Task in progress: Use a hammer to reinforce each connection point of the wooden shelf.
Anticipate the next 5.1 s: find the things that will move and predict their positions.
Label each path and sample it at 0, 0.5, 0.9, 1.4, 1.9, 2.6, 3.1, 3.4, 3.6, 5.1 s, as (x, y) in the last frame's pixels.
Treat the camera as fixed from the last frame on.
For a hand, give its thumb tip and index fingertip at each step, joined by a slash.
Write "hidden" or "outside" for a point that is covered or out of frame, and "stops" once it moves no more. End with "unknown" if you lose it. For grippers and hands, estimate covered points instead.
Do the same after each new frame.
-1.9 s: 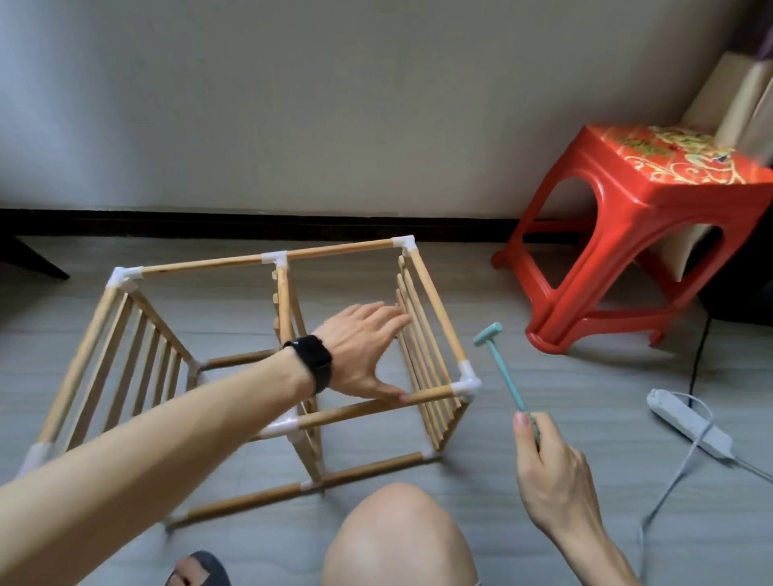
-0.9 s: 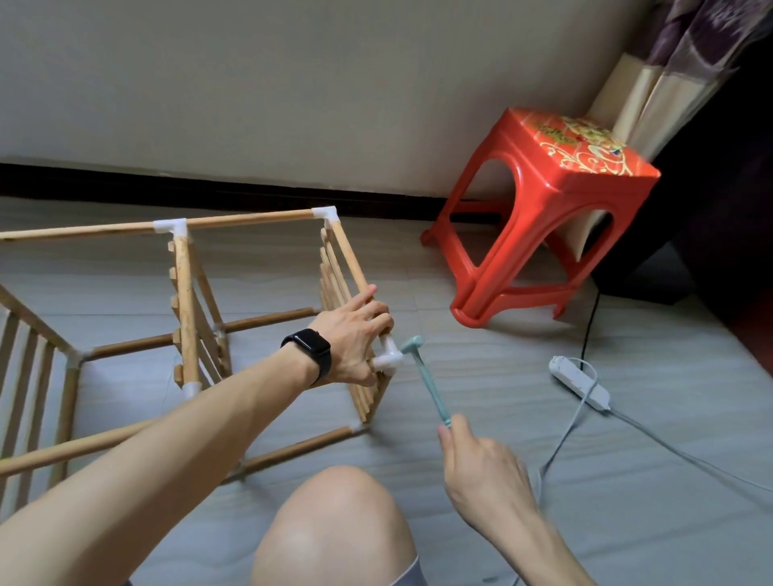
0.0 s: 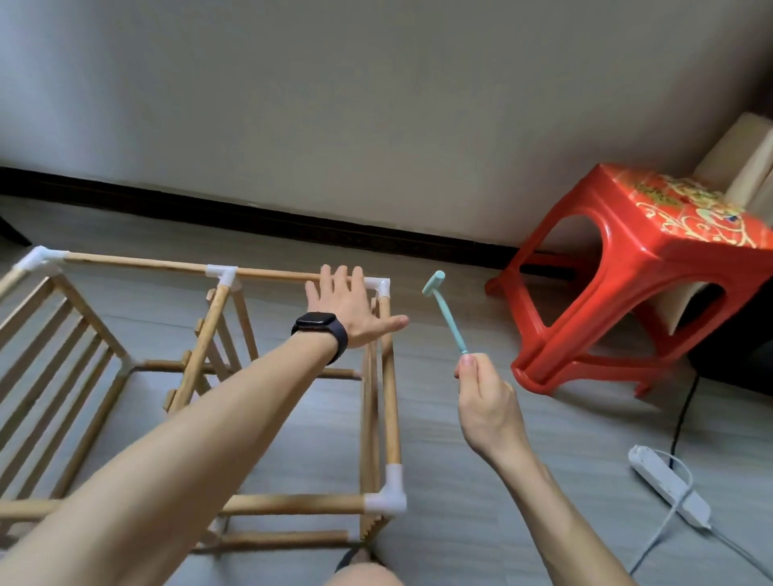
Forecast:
small teal hammer: (448, 314) (443, 235) (396, 284) (368, 267) (239, 261) (220, 277) (274, 241) (340, 247) (331, 265) (151, 269)
wooden slatted shelf: (205, 399) (212, 388) (211, 391) (185, 409) (166, 394) (160, 396) (184, 386) (277, 383) (305, 394) (214, 362)
left hand: (406, 319)/(356, 267) (390, 321)/(351, 281) (390, 321)/(350, 282) (350, 317)/(330, 260) (228, 314)/(187, 258) (226, 311)/(189, 261) (243, 304)/(211, 259) (322, 303)/(283, 265) (334, 299)/(308, 270) (163, 321)/(172, 302)
right hand: (466, 355)/(459, 380) (450, 285)/(445, 304) (426, 305)/(428, 325) (392, 299)/(394, 327) (264, 287)/(273, 317) (244, 287)/(253, 310) (293, 273)/(294, 306) (354, 284)/(354, 315) (348, 302)/(346, 333) (166, 303)/(183, 324)

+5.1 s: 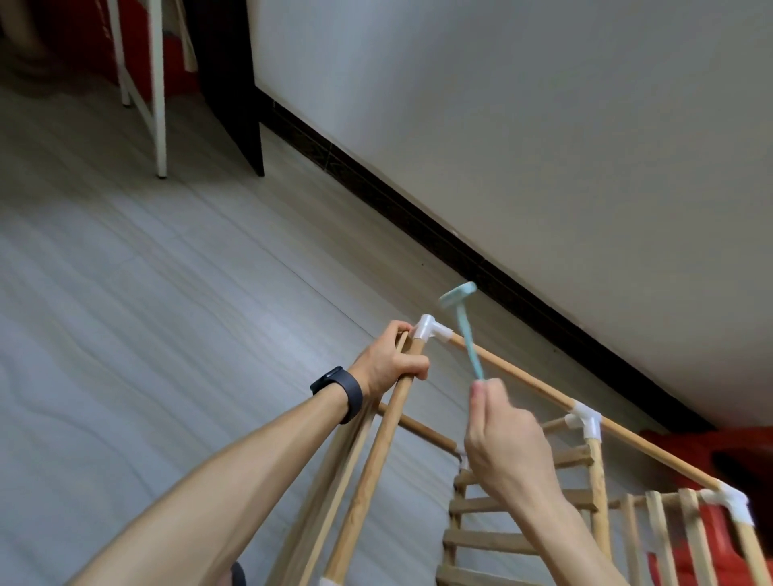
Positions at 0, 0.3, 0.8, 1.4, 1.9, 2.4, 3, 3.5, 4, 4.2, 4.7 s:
small teal hammer: (466, 332) (530, 367) (515, 515) (610, 480) (552, 546) (673, 577) outside (632, 494) (602, 442) (598, 439) outside
wooden slatted shelf: (519, 495) (526, 504) outside (644, 532) (642, 536) (638, 528) (667, 561) (650, 532) (585, 469) (567, 480) (572, 489)
left hand: (427, 372)/(420, 341) (434, 357)/(426, 330) (444, 447)/(447, 372) (431, 515)/(466, 413) (430, 508)/(467, 416) (426, 496)/(461, 409) (408, 474)/(418, 455) (445, 340)/(449, 296) (432, 335)/(424, 285) (424, 352)/(414, 291) (533, 521)/(600, 474)
right hand: (473, 381)/(468, 404) (549, 424)/(532, 445) outside (628, 550)/(600, 574) outside outside outside/(687, 584) (651, 569)/(624, 546) (625, 508)/(608, 476) (621, 499)/(590, 471) outside

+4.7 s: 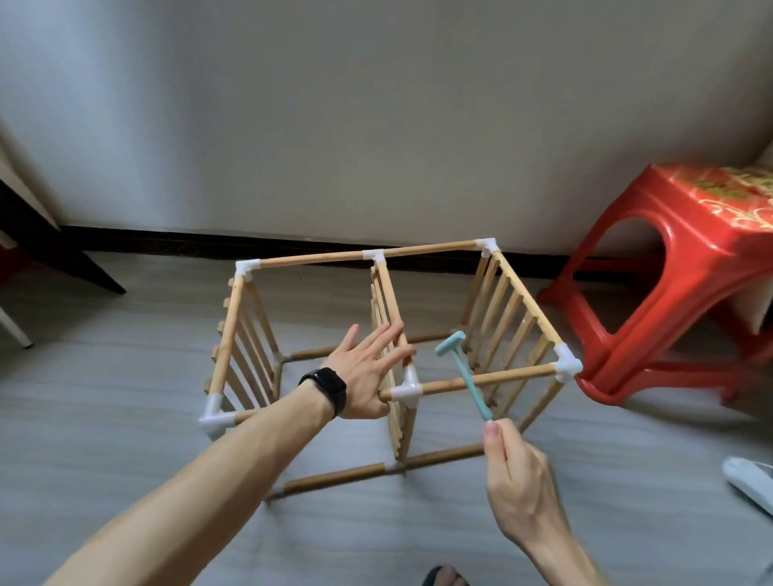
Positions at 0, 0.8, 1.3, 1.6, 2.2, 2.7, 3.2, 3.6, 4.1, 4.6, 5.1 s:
small teal hammer: (469, 378) (430, 407) (524, 423) (600, 468) (595, 450) (576, 443) (607, 423) (534, 374) (491, 314) (492, 283) (514, 267)
wooden slatted shelf: (389, 362) (387, 365) (361, 381) (358, 393) (363, 382) (357, 385) (339, 403) (309, 414) (313, 397) (317, 399) (315, 404)
left hand: (385, 403)/(414, 341) (386, 397)/(412, 343) (383, 444)/(379, 367) (469, 439)/(478, 355) (521, 426)/(535, 367) (520, 428)/(532, 369) (509, 463)/(519, 394) (491, 369)/(467, 313) (476, 337)/(430, 290) stops
right hand: (491, 427)/(490, 455) (463, 445)/(468, 471) (553, 475)/(553, 508) (622, 526)/(623, 560) (634, 501)/(630, 532) (606, 490)/(608, 514) (639, 482)/(638, 512) (558, 417)/(560, 446) (513, 335)/(520, 361) (517, 315)/(515, 335) (524, 311)/(525, 330)

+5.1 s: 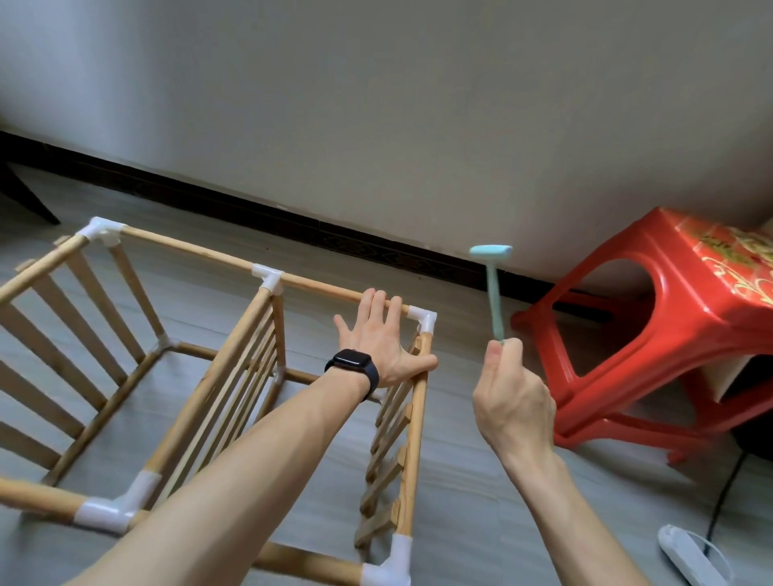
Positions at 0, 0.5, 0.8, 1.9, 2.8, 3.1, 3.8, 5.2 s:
small teal hammer: (494, 292) (397, 293) (315, 279) (297, 264) (306, 374) (283, 357) (185, 302) (240, 366)
wooden slatted shelf: (230, 405) (212, 411) (220, 385) (216, 386) (294, 454) (281, 442) (276, 400) (301, 371)
left hand: (432, 358)/(395, 295) (338, 322)/(325, 251) (265, 320)/(239, 250) (264, 315)/(243, 254) (283, 332)/(268, 284) (104, 319)/(70, 259) (139, 333)/(113, 298) (126, 313)/(123, 264)
right hand: (494, 346)/(491, 367) (419, 336)/(414, 364) (334, 312)/(333, 346) (308, 296)/(306, 326) (322, 418)/(313, 446) (301, 393)/(303, 407) (217, 336)/(221, 369) (270, 399)/(276, 433)

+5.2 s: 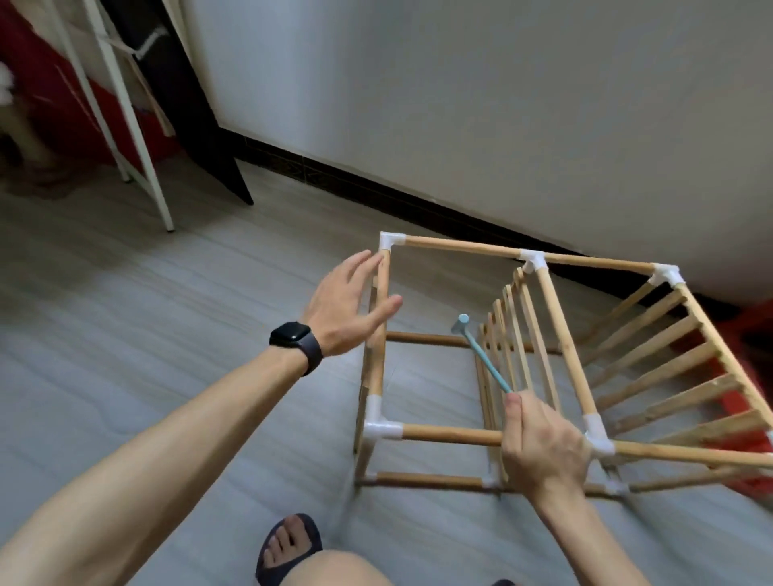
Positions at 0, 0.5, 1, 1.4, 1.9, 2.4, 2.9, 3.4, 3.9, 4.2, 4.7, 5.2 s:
small teal hammer: (482, 355) (518, 331) (514, 370) (450, 428) (687, 401) (684, 337) (670, 266) (514, 351) (563, 341) (644, 440) outside (634, 435)
wooden slatted shelf: (537, 369) (553, 366) (557, 357) (557, 356) (561, 366) (562, 377) (551, 404) (546, 340) (541, 371) (546, 378) (544, 371) (542, 368)
left hand: (401, 297)/(381, 253) (395, 436)/(404, 325) (406, 442)/(405, 331) (413, 438)/(408, 328) (410, 431)/(413, 327) (397, 405)/(403, 297) (379, 268)/(360, 223) (395, 325)/(371, 272) (436, 354)/(423, 300) (506, 415)/(585, 349) (517, 393)/(567, 354) (519, 394)/(569, 355)
right hand: (520, 390)/(514, 420) (549, 363)/(541, 398) (555, 445)/(533, 474) (500, 463)/(512, 488) (694, 445)/(631, 455) (678, 382)/(633, 400) (663, 336)/(612, 343) (549, 391)/(536, 407) (606, 388)/(576, 400) (663, 504)/(649, 539) (743, 506)/(716, 527) (662, 509)/(643, 524)

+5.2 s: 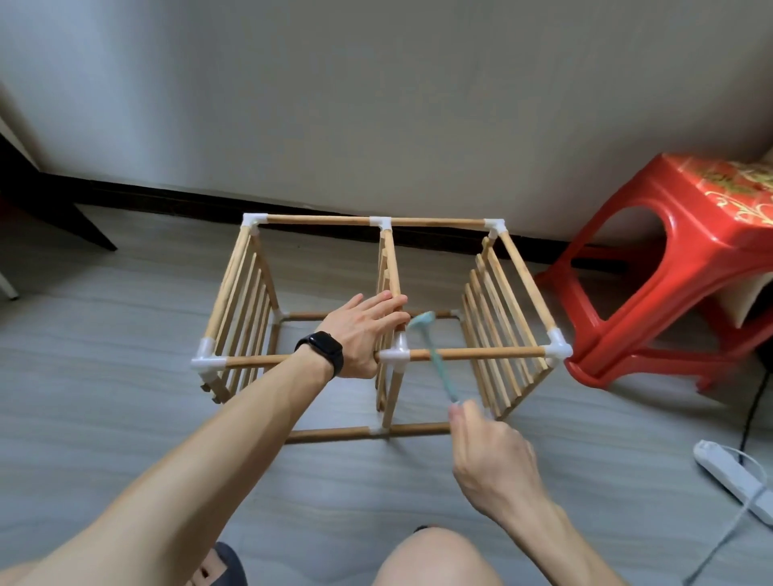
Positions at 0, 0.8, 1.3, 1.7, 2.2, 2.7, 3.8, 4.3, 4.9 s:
small teal hammer: (436, 358) (584, 433) (588, 421) (589, 404) (596, 398) (542, 364) (493, 288) (507, 283) (445, 272)
wooden slatted shelf: (386, 329) (366, 359) (366, 355) (366, 359) (355, 367) (318, 382) (323, 365) (321, 365) (304, 379)
left hand: (375, 357)/(409, 311) (468, 425)/(496, 347) (512, 397)/(540, 338) (513, 395)/(539, 337) (507, 404)/(531, 344) (490, 472)/(505, 400) (482, 314)/(446, 274) (485, 313)/(448, 274) (359, 292)/(336, 240)
right hand: (456, 407)/(457, 426) (595, 484)/(590, 520) (612, 457)/(615, 486) (628, 457)/(622, 481) (623, 451)/(618, 481) (563, 404)/(568, 446) (523, 300)/(523, 325) (533, 303)/(532, 329) (467, 299)/(464, 333)

